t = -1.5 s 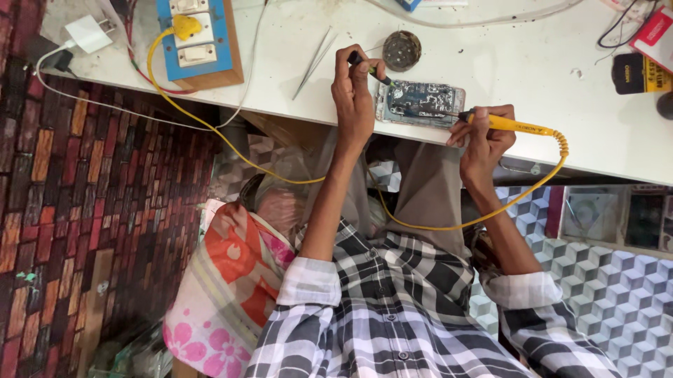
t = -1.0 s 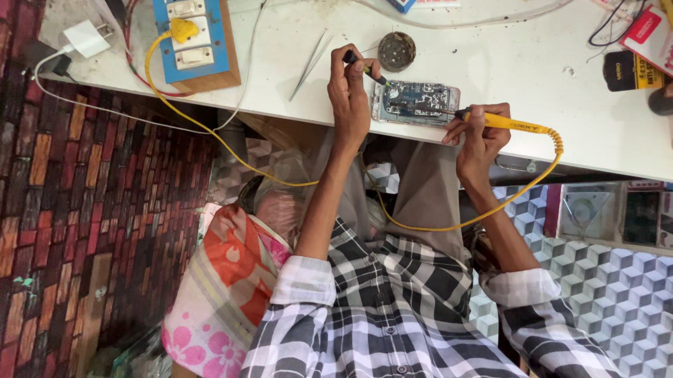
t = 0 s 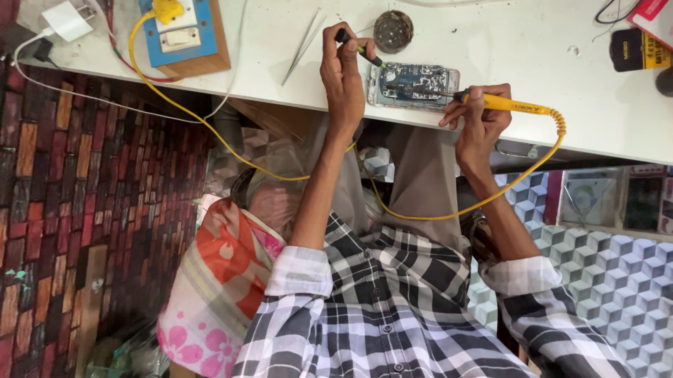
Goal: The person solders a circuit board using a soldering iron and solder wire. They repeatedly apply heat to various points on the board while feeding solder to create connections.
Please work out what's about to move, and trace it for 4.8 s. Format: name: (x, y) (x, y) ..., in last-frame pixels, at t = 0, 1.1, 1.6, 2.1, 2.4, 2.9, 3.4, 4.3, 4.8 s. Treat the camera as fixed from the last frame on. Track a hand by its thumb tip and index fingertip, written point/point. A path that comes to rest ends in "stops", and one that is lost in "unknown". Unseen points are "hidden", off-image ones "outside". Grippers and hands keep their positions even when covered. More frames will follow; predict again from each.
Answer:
yellow soldering iron: (494, 103) (495, 106) (498, 111) (505, 104) (505, 93) (509, 99) (491, 114) stops
right hand: (479, 89)/(476, 93) (484, 94)/(480, 97) (483, 105)/(485, 96) (490, 90)/(489, 96) (494, 79)/(492, 85) (500, 85)/(496, 89) (489, 98)/(478, 102) (490, 99)/(478, 108) (488, 99)/(476, 110)

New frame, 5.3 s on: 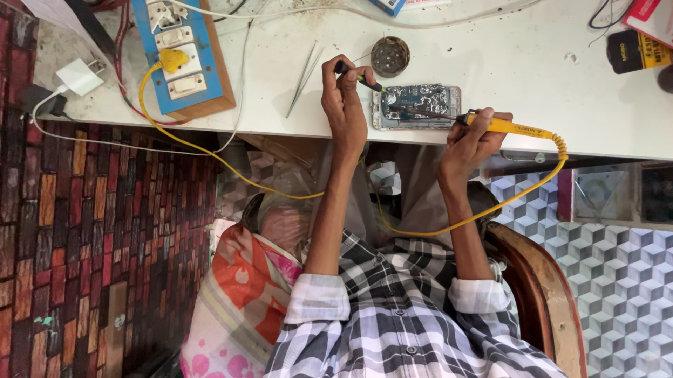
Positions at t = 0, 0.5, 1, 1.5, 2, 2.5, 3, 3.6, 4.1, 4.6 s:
yellow soldering iron: (494, 124) (494, 122) (492, 124) (492, 124) (492, 120) (489, 121) (484, 119) (503, 128) (503, 138) (498, 118)
right hand: (490, 111)/(479, 120) (488, 110)/(479, 119) (489, 111)/(479, 119) (488, 111)/(478, 119) (488, 108)/(478, 115) (483, 107)/(475, 116) (477, 105)/(470, 114) (495, 126)/(488, 121) (497, 129)/(488, 127) (495, 107)/(483, 118)

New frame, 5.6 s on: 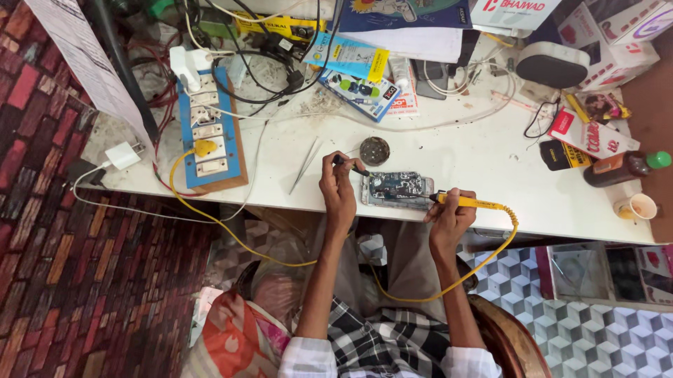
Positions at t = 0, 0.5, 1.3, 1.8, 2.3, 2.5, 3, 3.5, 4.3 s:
yellow soldering iron: (462, 201) (461, 201) (460, 201) (461, 203) (460, 202) (460, 203) (458, 209) (475, 228) (474, 232)
right hand: (456, 191)/(450, 197) (458, 192)/(451, 199) (456, 192)/(449, 199) (457, 192)/(450, 199) (455, 190)/(451, 198) (455, 191)/(450, 198) (454, 195)/(452, 203) (465, 219)/(472, 213) (465, 224)/(473, 216)

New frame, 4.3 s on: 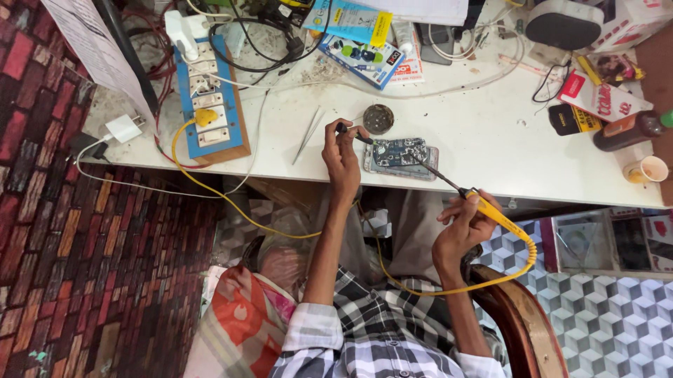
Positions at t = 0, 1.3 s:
yellow soldering iron: (483, 206) (431, 140)
right hand: (474, 198)/(482, 190) (414, 132)/(424, 127)

